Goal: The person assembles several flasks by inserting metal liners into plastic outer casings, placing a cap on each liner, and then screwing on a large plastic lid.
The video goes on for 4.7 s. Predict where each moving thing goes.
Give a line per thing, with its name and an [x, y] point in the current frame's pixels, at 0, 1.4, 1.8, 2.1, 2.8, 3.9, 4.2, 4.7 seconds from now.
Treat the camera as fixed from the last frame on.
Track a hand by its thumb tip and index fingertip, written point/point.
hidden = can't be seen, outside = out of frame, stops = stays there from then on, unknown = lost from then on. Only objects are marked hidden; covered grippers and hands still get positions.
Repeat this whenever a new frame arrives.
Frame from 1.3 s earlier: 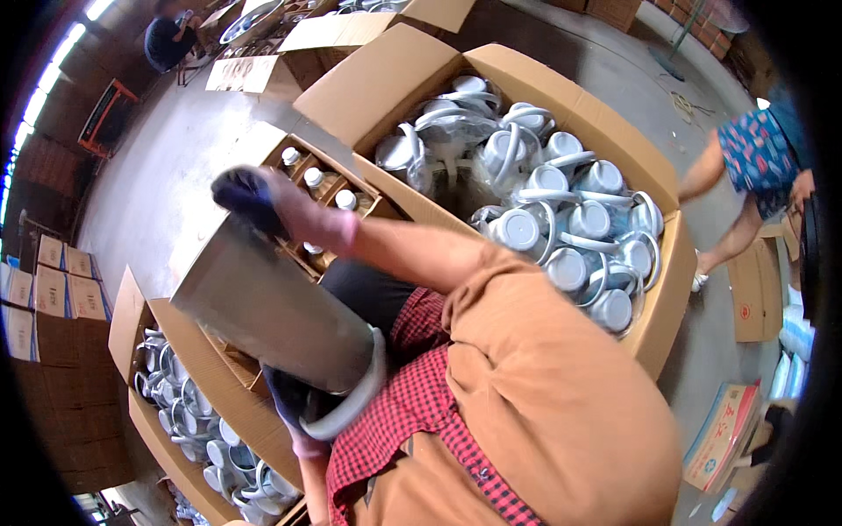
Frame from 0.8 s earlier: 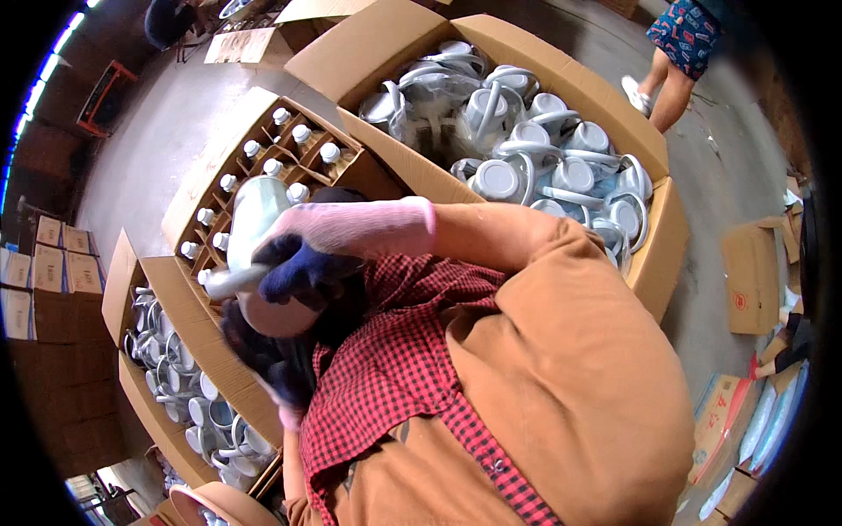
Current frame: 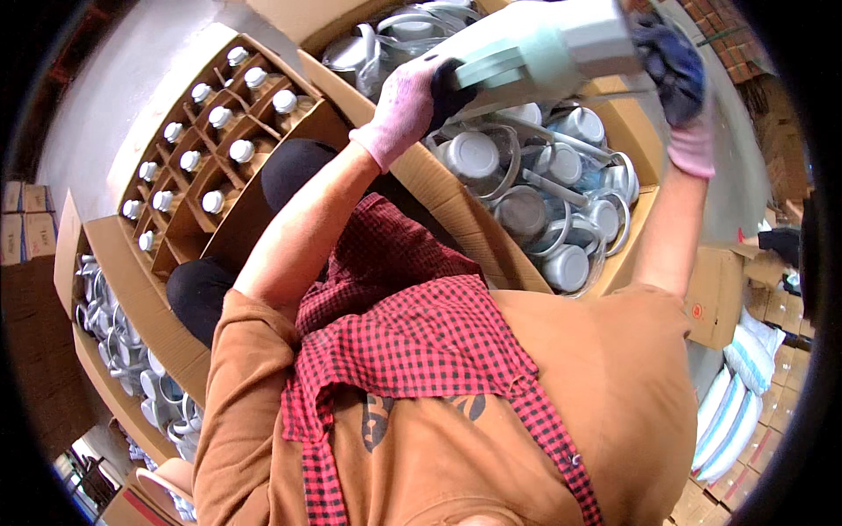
pale green flask with grey handle: [533, 55] [432, 121] [410, 113] stops
beige flask with bear print: hidden outside [180, 141] [200, 274] [193, 238] [172, 193] [193, 177] [193, 177]
grey screw-on flask base with black centre: hidden [454, 51] [25, 252] [96, 245] [112, 224] [131, 143] [149, 78] [197, 77]
shiny silver flask liner: [216, 204] [216, 204] [216, 204] [216, 204] [216, 204] [216, 204] [216, 204] [183, 165]
left hand: [469, 88]/[464, 65] [427, 102]/[427, 86] [47, 247]/[45, 211] [84, 226]/[89, 204] [83, 232]/[90, 198] [65, 235]/[88, 151] [113, 117]/[130, 107] [225, 196]/[226, 183]

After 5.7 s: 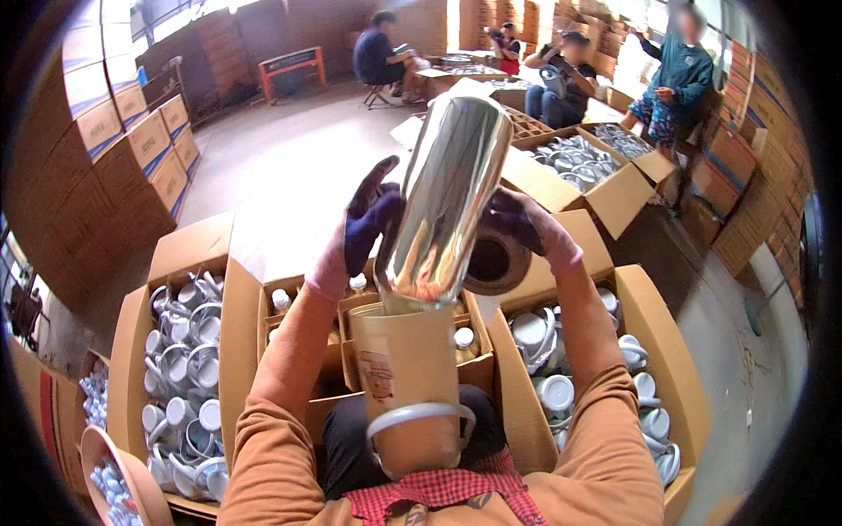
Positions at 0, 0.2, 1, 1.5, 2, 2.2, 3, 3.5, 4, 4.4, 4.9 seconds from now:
beige flask with bear print: [410, 384] [410, 384] [396, 396] [404, 388] [404, 388] [404, 388] [398, 377] [395, 387] [401, 379] [404, 380] [401, 385]
grey screw-on flask base with black centre: [492, 259] [487, 260] [467, 266] [365, 255] [434, 223] [373, 236] [368, 298] [406, 300] [404, 300] [411, 300] [409, 310]
shiny silver flask liner: [445, 197] [420, 280] hidden hidden hidden [398, 311] hidden hidden hidden hidden hidden
left hand: [398, 203]/[399, 175] [364, 287]/[373, 292] [393, 316]/[405, 317] [333, 266]/[329, 222] [397, 269]/[384, 214] [320, 252]/[334, 220] [318, 286]/[355, 285] [359, 300]/[358, 274] [329, 294]/[350, 299] [364, 296]/[373, 290] [355, 325]/[375, 308]
right hand: [503, 200]/[486, 199] [473, 302]/[454, 301] [487, 244]/[486, 218] [387, 299]/[370, 221] [466, 222]/[403, 243] [524, 218]/[474, 223] [492, 258]/[415, 278] [455, 269]/[410, 279] [472, 243]/[425, 279] [442, 250]/[403, 285] [435, 270]/[388, 296]

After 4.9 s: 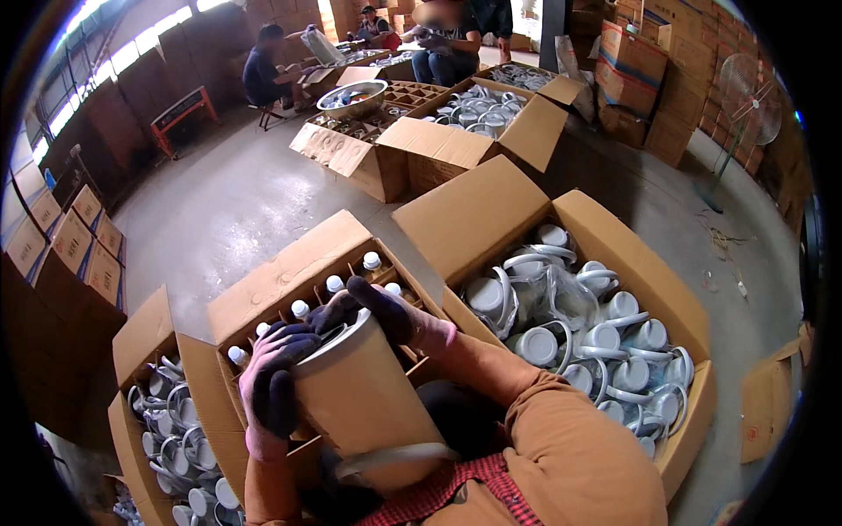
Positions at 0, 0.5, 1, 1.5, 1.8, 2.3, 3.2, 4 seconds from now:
beige flask with bear print: [368, 408] [393, 415] [427, 478] [385, 436] [389, 446] [389, 446] [347, 412] [625, 363]
grey screw-on flask base with black centre: [331, 339] [368, 368] [479, 518] [343, 379] [348, 396] [348, 396] [294, 362] hidden
clear plastic bag: [566, 295] hidden hidden hidden [554, 294] [423, 295] [313, 392] [578, 403]
left hand: [288, 373]/[306, 343] [360, 351]/[378, 345] [389, 372]/[399, 364] [389, 363]/[394, 357] [409, 312]/[408, 306] [351, 337]/[351, 326] [421, 490]/[428, 482] [688, 297]/[705, 59]
right hand: [353, 279]/[319, 322] [348, 334]/[323, 332] [443, 431]/[397, 473] [517, 256]/[502, 236] [551, 286]/[544, 291] [423, 313]/[418, 290] outside [752, 288]/[754, 268]

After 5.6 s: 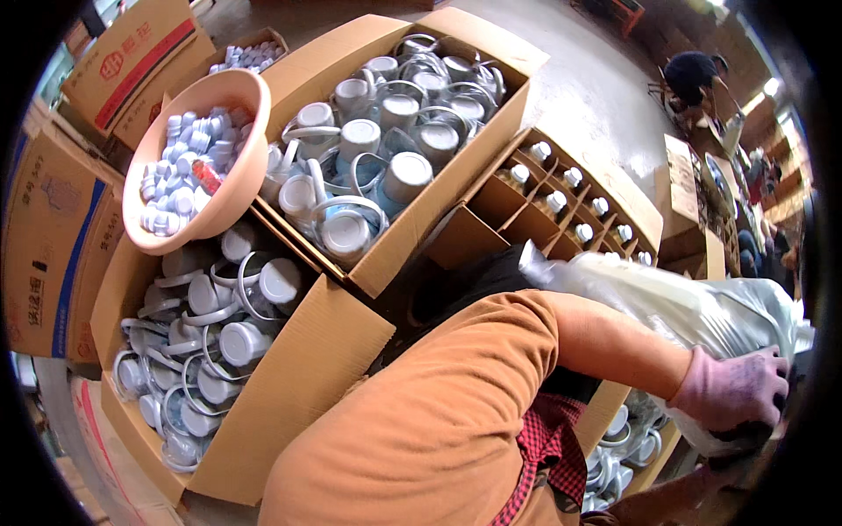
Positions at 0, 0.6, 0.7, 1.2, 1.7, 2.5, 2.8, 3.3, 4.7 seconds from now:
beige flask with bear print: [678, 322] [666, 319] [647, 299] [644, 301] [585, 106] [434, 143] hidden hidden hidden
clear plastic bag: [671, 309] [673, 319] [653, 299] [650, 302] [585, 110] [433, 134] hidden hidden hidden
pale green flask with cartoon print: [435, 142] [435, 142] [435, 142] [446, 133] [351, 25] [369, 80] [461, 122] [647, 329] [510, 297]
grey screw-on flask base with black centre: hidden hidden hidden hidden hidden hidden [606, 100] hidden [678, 271]
clear plastic bag: [438, 153] [438, 153] [438, 153] [454, 134] [393, 24] [365, 45] [501, 87] [697, 327] hidden
left hand: [745, 430]/[758, 427] [601, 249]/[620, 235] [547, 109]/[545, 96] [441, 141]/[447, 139] [255, 51]/[258, 39] [314, 118]/[309, 117] [320, 151]/[308, 134] [513, 367]/[513, 372] [497, 252]/[495, 250]
right hand: [760, 419]/[770, 415] [755, 336]/[754, 327] [757, 321]/[755, 312] [745, 314]/[741, 304] [717, 160]/[709, 148] [424, 148]/[419, 137] [623, 174]/[598, 160] [744, 298]/[740, 283] [699, 272]/[701, 252]

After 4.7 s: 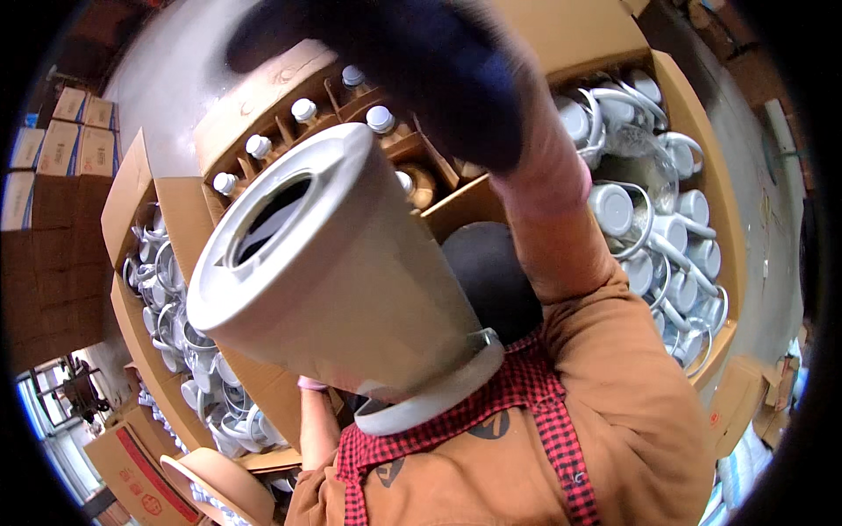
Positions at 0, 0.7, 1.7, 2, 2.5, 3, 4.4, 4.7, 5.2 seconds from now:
pale green flask with cartoon print: [368, 302] [331, 312] [374, 302] [306, 322] [306, 322] [306, 322] [306, 322] [306, 322] [396, 269]
grey screw-on flask base with black centre: [276, 221] [256, 264] [239, 277] [213, 137] [173, 239] [214, 217] hidden [221, 193] [240, 227]
shiny silver flask liner: [410, 185] [410, 185] [410, 185] [410, 185] [410, 185] [397, 200] [231, 166] [307, 213] hidden
left hand: [305, 323]/[310, 306] [134, 323]/[149, 223] [153, 351]/[195, 209] [220, 211]/[235, 183] [171, 280]/[178, 242] [244, 293]/[253, 274] [217, 200]/[230, 176] [205, 217]/[184, 175] [181, 332]/[168, 211]
right hand: [303, 107]/[270, 68] [238, 177]/[230, 177] [312, 275]/[228, 178] [248, 83]/[242, 87] [233, 239]/[229, 209] [384, 181]/[383, 167] [332, 92]/[315, 66] [266, 170]/[272, 155] [278, 120]/[227, 110]

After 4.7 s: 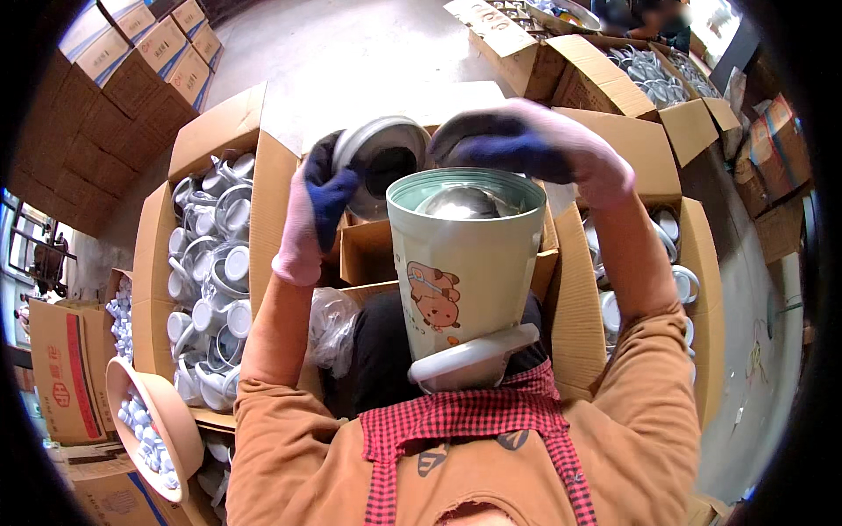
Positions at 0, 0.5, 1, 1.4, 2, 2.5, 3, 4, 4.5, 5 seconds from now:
pale green flask with cartoon print: [466, 283] [470, 279] [467, 287] [456, 297] [473, 285] [449, 285] [468, 293] [481, 273] stops
grey screw-on flask base with black centre: [384, 164] [479, 179] [472, 193] [458, 207] [485, 183] [451, 189] [496, 184] [498, 162] [484, 177] [484, 177]
clear plastic bag: [330, 330] [330, 330] [330, 330] [330, 330] [330, 330] [330, 330] [321, 309] [306, 273] [400, 119] [448, 134]
left hand: [358, 172]/[355, 135] [412, 202]/[448, 146] [426, 185]/[448, 177] [407, 207]/[410, 190] [452, 179]/[453, 169] [390, 183]/[412, 176] [462, 201]/[474, 177] [310, 254]/[314, 245] [422, 101]/[402, 59] [405, 108]/[410, 93]
right hand: [466, 167]/[453, 162] [547, 155]/[494, 130] [509, 187]/[488, 173] [497, 197]/[470, 187] [541, 125]/[481, 149] [569, 144]/[496, 160] [536, 139]/[486, 150] [501, 120]/[490, 141] [477, 70]/[461, 66] [523, 133]/[504, 112]

